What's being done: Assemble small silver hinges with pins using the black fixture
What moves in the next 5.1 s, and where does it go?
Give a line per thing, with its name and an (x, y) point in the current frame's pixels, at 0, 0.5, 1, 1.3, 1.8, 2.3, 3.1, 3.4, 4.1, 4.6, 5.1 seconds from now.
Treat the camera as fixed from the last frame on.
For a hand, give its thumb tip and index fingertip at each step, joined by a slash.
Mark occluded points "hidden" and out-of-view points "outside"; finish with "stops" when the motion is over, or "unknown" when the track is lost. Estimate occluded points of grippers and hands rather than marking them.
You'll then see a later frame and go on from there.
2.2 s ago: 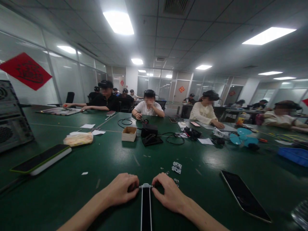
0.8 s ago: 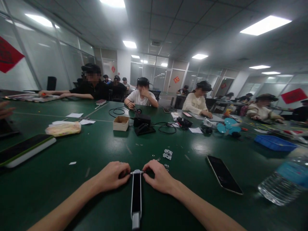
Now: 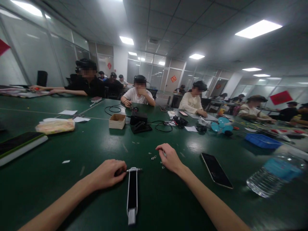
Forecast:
small silver nut: hidden hidden hidden (154, 157) (145, 165) (142, 169) (141, 169) (140, 170) hidden hidden hidden
right hand: (160, 150)/(156, 151) (156, 157)/(154, 157) (156, 157)/(154, 158) (155, 158)/(155, 159) (146, 165)/(145, 167) (143, 170)/(143, 170) (143, 172)/(142, 171) (143, 172)/(141, 170) stops

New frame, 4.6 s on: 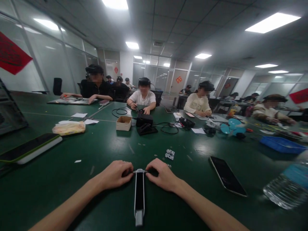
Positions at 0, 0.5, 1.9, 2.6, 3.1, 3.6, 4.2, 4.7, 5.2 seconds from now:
small silver washer: hidden hidden hidden hidden hidden (169, 170) (169, 170) (169, 168) (163, 162)
left hand: (132, 174)/(132, 175) (133, 174)/(132, 175) (133, 174)/(132, 175) (132, 174)/(132, 175) (133, 175)/(134, 173) (133, 175)/(135, 173) (133, 173)/(134, 172) (133, 173)/(135, 171) (133, 173)/(134, 169)
right hand: (147, 175)/(146, 172) (147, 175)/(146, 172) (148, 175)/(147, 170) (148, 174)/(146, 172) (147, 175)/(146, 172) (167, 152)/(165, 153) (174, 161)/(172, 161) (172, 169)/(170, 168) (164, 163)/(163, 164)

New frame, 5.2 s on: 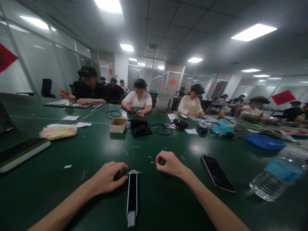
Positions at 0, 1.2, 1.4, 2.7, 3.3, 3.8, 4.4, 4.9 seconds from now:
small silver washer: (157, 163) (141, 173) hidden hidden hidden hidden hidden hidden
left hand: (127, 176)/(128, 171) (122, 173)/(123, 176) (123, 173)/(124, 176) (124, 176)/(124, 176) (125, 175)/(125, 176) (127, 176)/(127, 177) (127, 176)/(128, 175) (127, 177)/(128, 173)
right hand: (158, 165)/(157, 165) (144, 173)/(140, 174) (143, 174)/(139, 175) (143, 174)/(139, 175) (143, 175)/(140, 175) (143, 174)/(139, 175) (143, 172)/(140, 172) (142, 172)/(139, 172)

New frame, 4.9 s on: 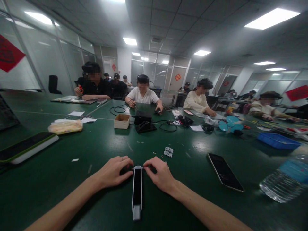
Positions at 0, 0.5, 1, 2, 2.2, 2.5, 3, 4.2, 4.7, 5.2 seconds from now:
left hand: (131, 172)/(132, 168) (139, 176)/(137, 176) (135, 170)/(137, 172) (129, 171)/(131, 169) stops
right hand: (146, 167)/(143, 167) (141, 176)/(138, 177) (143, 173)/(140, 173) (147, 170)/(146, 171) (147, 170)/(146, 171) (147, 170)/(146, 171) (146, 170)/(145, 171) (154, 158)/(152, 153) (155, 159)/(153, 159) (157, 161)/(159, 162)

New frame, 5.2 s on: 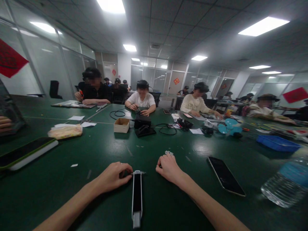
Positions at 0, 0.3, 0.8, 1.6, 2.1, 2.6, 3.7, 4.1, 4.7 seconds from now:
right hand: (157, 165)/(159, 167) (158, 165)/(158, 167) (156, 164)/(154, 164) (146, 172)/(143, 171) (141, 181)/(137, 182) (141, 177)/(140, 176) (146, 175)/(145, 174) stops

